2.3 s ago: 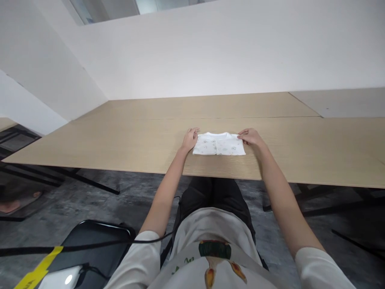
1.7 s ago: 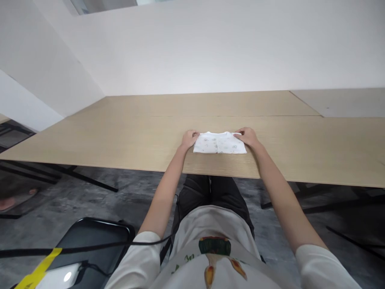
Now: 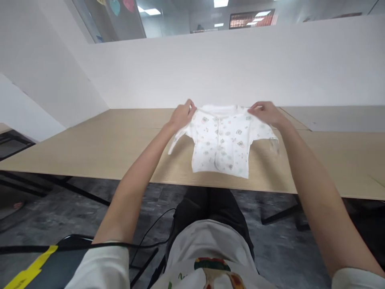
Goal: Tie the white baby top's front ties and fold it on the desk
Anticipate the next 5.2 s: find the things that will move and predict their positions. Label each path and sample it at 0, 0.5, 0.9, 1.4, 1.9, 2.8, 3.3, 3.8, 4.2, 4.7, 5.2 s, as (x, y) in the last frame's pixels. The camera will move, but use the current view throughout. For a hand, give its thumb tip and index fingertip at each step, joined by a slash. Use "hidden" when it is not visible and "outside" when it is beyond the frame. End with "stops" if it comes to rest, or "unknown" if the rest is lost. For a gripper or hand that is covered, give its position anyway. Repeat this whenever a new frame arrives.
white patterned baby top: (221, 140) (219, 161) (219, 158) stops
right hand: (247, 111)/(250, 113) (253, 149)/(249, 144) (256, 140)/(253, 136) (218, 143)/(215, 145) (218, 144)/(216, 145) (220, 150)/(218, 148) (220, 152)/(219, 149) (217, 149)/(218, 146) (219, 147)/(221, 147) (219, 162)/(221, 162) (218, 162)/(223, 162)

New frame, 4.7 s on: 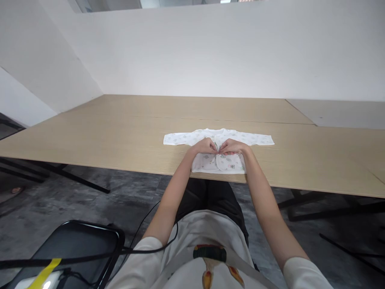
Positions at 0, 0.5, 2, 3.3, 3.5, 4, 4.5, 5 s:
left hand: (216, 154)/(216, 154) (217, 154)/(217, 155) (213, 136)/(217, 136) stops
right hand: (220, 155)/(222, 155) (219, 155)/(224, 155) (215, 135)/(217, 136) (220, 135)/(219, 136) (221, 135)/(218, 137) (219, 137)/(217, 137) stops

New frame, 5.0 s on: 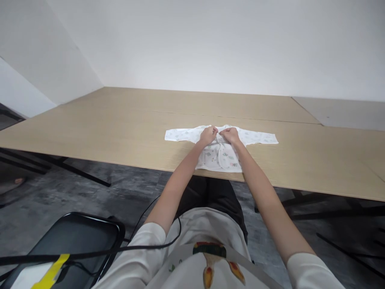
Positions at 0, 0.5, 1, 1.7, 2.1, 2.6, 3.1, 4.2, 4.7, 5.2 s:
left hand: (216, 131)/(217, 132) (212, 137)/(216, 139) (217, 143)/(220, 142) (218, 140)/(220, 139) (219, 138)/(221, 137) (217, 140)/(220, 136) (218, 143)/(220, 138) (220, 150)/(222, 150) stops
right hand: (220, 134)/(220, 134) (222, 135)/(219, 136) (222, 143)/(228, 144) (224, 142)/(222, 142) (223, 142)/(226, 142) (223, 142)/(229, 141) (223, 141)/(223, 142) (224, 152)/(231, 151) (223, 151)/(225, 151) (224, 151)/(223, 151)

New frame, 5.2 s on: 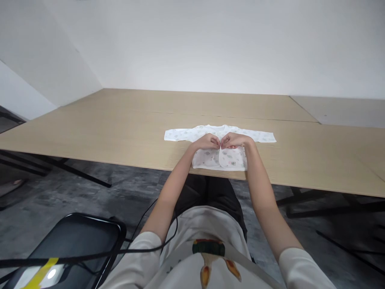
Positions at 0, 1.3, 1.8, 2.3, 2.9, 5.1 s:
white patterned baby top: (220, 150) (219, 150) (220, 148) (219, 147) (227, 95) (218, 148)
left hand: (218, 149)/(220, 148) (218, 151)/(220, 148) (218, 155)/(220, 142) (189, 131)/(189, 129) (175, 86)/(169, 83) (193, 135)/(191, 128)
right hand: (223, 150)/(221, 150) (221, 151)/(226, 150) (217, 155)/(225, 153) (253, 131)/(252, 131) (288, 85)/(299, 87) (172, 248)/(173, 242)

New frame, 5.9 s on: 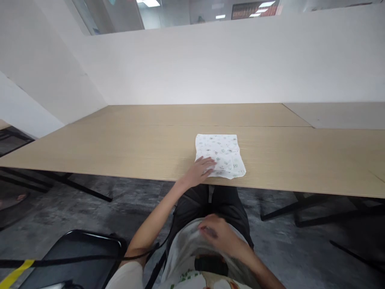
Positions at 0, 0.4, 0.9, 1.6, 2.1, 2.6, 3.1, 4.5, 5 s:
white patterned baby top: (220, 156) (218, 156) (217, 156) (217, 146) (216, 148) (217, 148) (216, 147) (229, 142) (219, 162)
left hand: (212, 170)/(217, 165) (193, 166)/(199, 164) (191, 162)/(198, 156) (195, 140)/(198, 138) (197, 140)/(197, 140) (196, 140)/(197, 140) (197, 140)/(197, 141) (193, 108)/(189, 107) (183, 143)/(181, 143)
right hand: (201, 235)/(198, 234) (247, 173)/(241, 170) (250, 162)/(247, 159) (237, 140)/(236, 136) (234, 141)/(234, 140) (234, 141)/(233, 141) (235, 141)/(233, 141) (261, 105)/(262, 106) (248, 149)/(247, 144)

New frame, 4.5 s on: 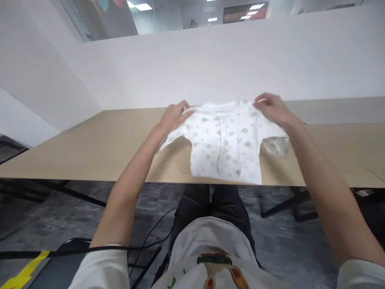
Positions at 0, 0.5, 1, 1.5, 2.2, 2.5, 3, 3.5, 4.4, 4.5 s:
white patterned baby top: (225, 141) (217, 162) (217, 157) stops
left hand: (188, 110)/(185, 110) (181, 145)/(178, 145) (170, 143)/(169, 143) (210, 141)/(210, 144) (213, 142)/(214, 143) (213, 142)/(214, 143) (213, 142)/(214, 143) (213, 142)/(214, 143) (215, 143)/(214, 146) (215, 146)/(214, 149)
right hand: (253, 105)/(254, 106) (244, 147)/(243, 143) (258, 140)/(257, 136) (221, 141)/(218, 141) (218, 143)/(213, 141) (218, 143)/(213, 141) (217, 143)/(214, 140) (216, 143)/(215, 141) (219, 139)/(220, 136) (220, 141)/(219, 139)

